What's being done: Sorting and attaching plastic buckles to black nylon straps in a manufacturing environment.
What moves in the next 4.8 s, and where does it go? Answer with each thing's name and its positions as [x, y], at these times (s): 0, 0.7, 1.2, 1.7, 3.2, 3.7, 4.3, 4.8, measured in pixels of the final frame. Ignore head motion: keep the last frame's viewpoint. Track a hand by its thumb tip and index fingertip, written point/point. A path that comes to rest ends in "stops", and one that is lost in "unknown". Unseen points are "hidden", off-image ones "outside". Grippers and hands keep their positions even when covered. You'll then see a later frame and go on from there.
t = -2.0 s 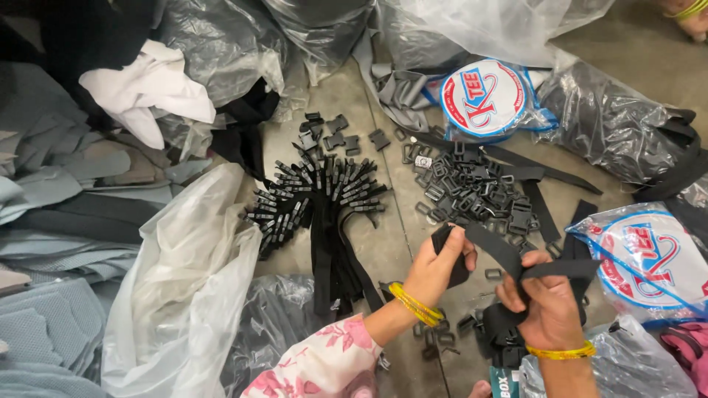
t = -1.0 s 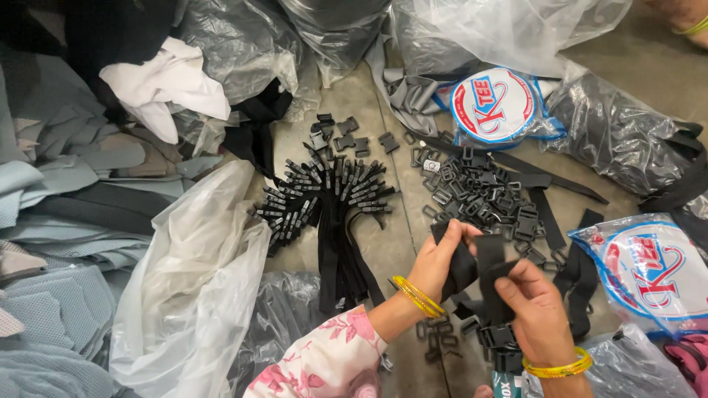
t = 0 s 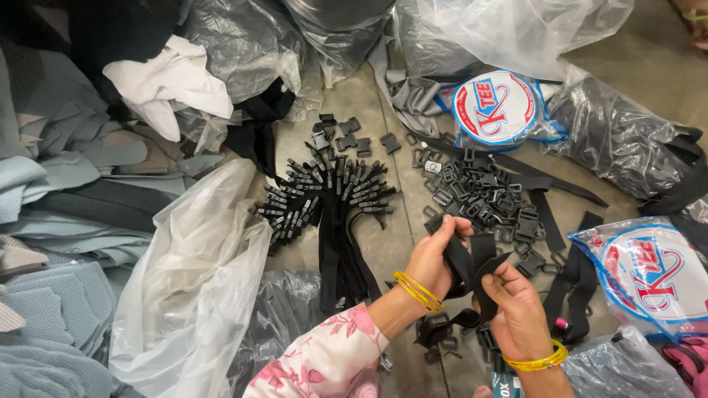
bundle of black nylon straps: [457, 263] [477, 262] [471, 257] [430, 283] [436, 274] [439, 274] [450, 284] [423, 264]
long black nylon straps: [575, 274] [575, 274] [575, 274] [575, 274] [547, 290] [497, 268] hidden hidden
left hand: [448, 218]/[465, 225] [491, 251]/[482, 235] [487, 236]/[492, 239] [410, 195]/[426, 216] [455, 231]/[451, 254] [453, 229]/[460, 250] [469, 248]/[476, 246] [411, 214]/[417, 242]
right hand: [490, 277]/[488, 272] [494, 270]/[490, 260] [470, 274]/[480, 248] [414, 337]/[423, 323] [570, 265]/[575, 257] [506, 287]/[507, 273] [460, 297]/[460, 277] [549, 235]/[564, 227]

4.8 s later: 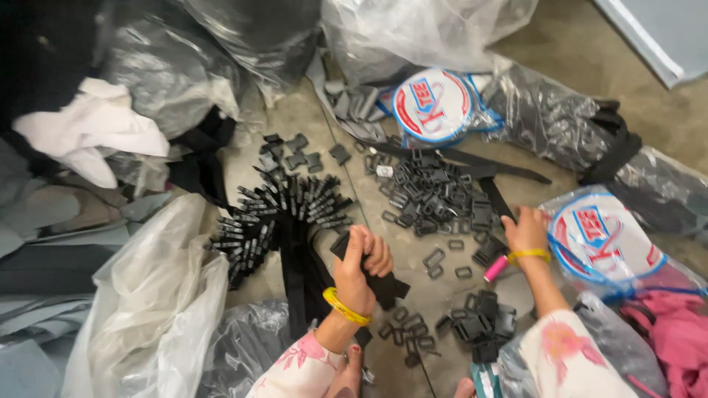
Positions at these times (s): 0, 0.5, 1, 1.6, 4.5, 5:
bundle of black nylon straps: [374, 274] [375, 269] [406, 294] [424, 295] [475, 295] [474, 299]
short black nylon strap: [498, 203] [520, 193] [463, 321] hidden hidden hidden
left hand: [354, 226]/[365, 253] [364, 231]/[369, 255] [427, 300]/[422, 280] [441, 281]/[450, 276] unknown
right hand: [503, 215]/[515, 206] [554, 207]/[556, 200] [474, 325]/[463, 311] [435, 297]/[457, 270] [532, 255]/[535, 253] [511, 264]/[516, 261]

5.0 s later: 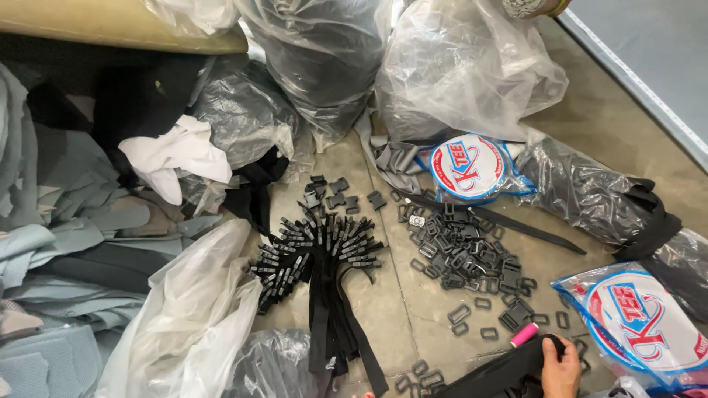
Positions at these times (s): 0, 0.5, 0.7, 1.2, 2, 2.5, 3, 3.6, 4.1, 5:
bundle of black nylon straps: [503, 370] [484, 366] [471, 360] [484, 359] [469, 348] [463, 348] [461, 343] [459, 347] [466, 351] [468, 347]
right hand: [547, 338]/[552, 336] [510, 335]/[513, 319] [471, 346]/[466, 334] [496, 345]/[492, 321] [494, 343]/[497, 330] [492, 342]/[493, 312] [489, 340]/[489, 311] [488, 339]/[487, 315] [489, 340]/[486, 325] [482, 352]/[473, 326]

